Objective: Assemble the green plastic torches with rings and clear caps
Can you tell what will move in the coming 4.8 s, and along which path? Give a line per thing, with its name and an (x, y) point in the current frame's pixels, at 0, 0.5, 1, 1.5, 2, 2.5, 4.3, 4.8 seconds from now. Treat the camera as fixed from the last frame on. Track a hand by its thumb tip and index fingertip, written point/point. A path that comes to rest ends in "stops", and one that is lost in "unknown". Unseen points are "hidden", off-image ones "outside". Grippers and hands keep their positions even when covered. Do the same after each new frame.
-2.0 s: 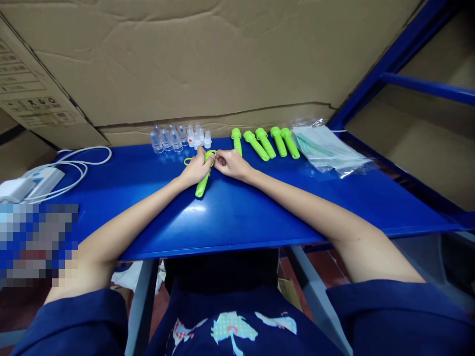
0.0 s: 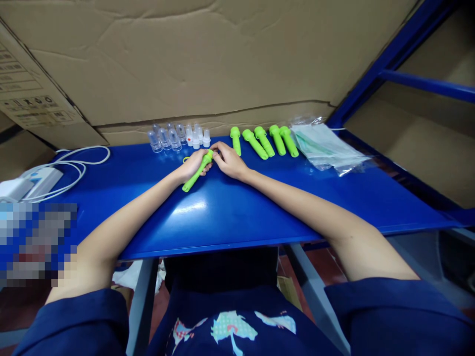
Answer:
green plastic torch: (198, 171) (197, 172) (198, 170) (205, 165) (205, 167) (207, 167) hidden (218, 167)
left hand: (209, 150)/(211, 159) (204, 147)/(210, 158) (204, 142)/(210, 156) (218, 150)/(212, 140) (218, 149)/(209, 144) (218, 153)/(206, 148) (202, 150)/(205, 153) (202, 151)/(206, 152)
right hand: (213, 153)/(209, 153) (209, 154)/(207, 157) (208, 155)/(206, 153) (205, 165)/(208, 141) (208, 158)/(208, 147) (205, 168)/(205, 143) unknown

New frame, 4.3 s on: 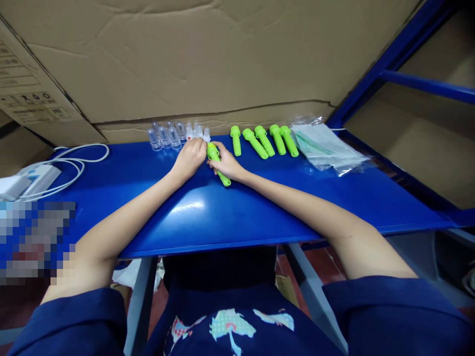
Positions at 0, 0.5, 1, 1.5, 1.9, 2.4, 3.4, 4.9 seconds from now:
left hand: (201, 149)/(205, 151) (202, 149)/(206, 150) (200, 152)/(206, 156) (202, 153)/(202, 157) (205, 155)/(203, 158) (209, 155)/(209, 155) (212, 147)/(206, 142) (212, 145)/(207, 142)

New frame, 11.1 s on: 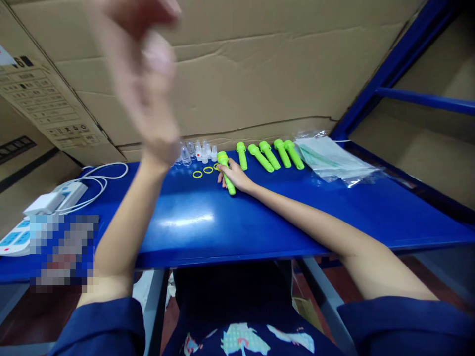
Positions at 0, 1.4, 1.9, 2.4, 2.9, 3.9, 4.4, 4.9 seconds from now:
green plastic torch: (226, 173) (228, 173) (228, 173) (231, 172) (232, 173) (236, 174) stops
left hand: (194, 93)/(204, 60) (225, 158)/(222, 159) (221, 157)/(219, 162) (224, 158)/(222, 158) (224, 160)/(222, 160) (228, 164)/(225, 163) stops
right hand: (217, 165)/(221, 164) (216, 164)/(223, 161) (216, 163)/(224, 162) (222, 155)/(221, 161) (226, 149)/(218, 164) stops

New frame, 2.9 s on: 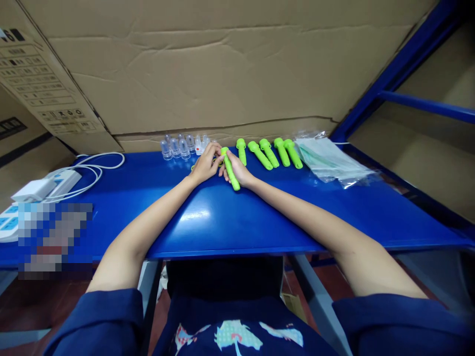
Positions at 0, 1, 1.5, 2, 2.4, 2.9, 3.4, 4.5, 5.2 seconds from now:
right hand: (225, 145)/(217, 159) (228, 149)/(220, 156) (227, 149)/(219, 156) (227, 147)/(218, 157) (228, 144)/(219, 157) (225, 147)/(218, 161) (226, 143)/(222, 162) (226, 148)/(221, 159) (228, 154)/(220, 160)

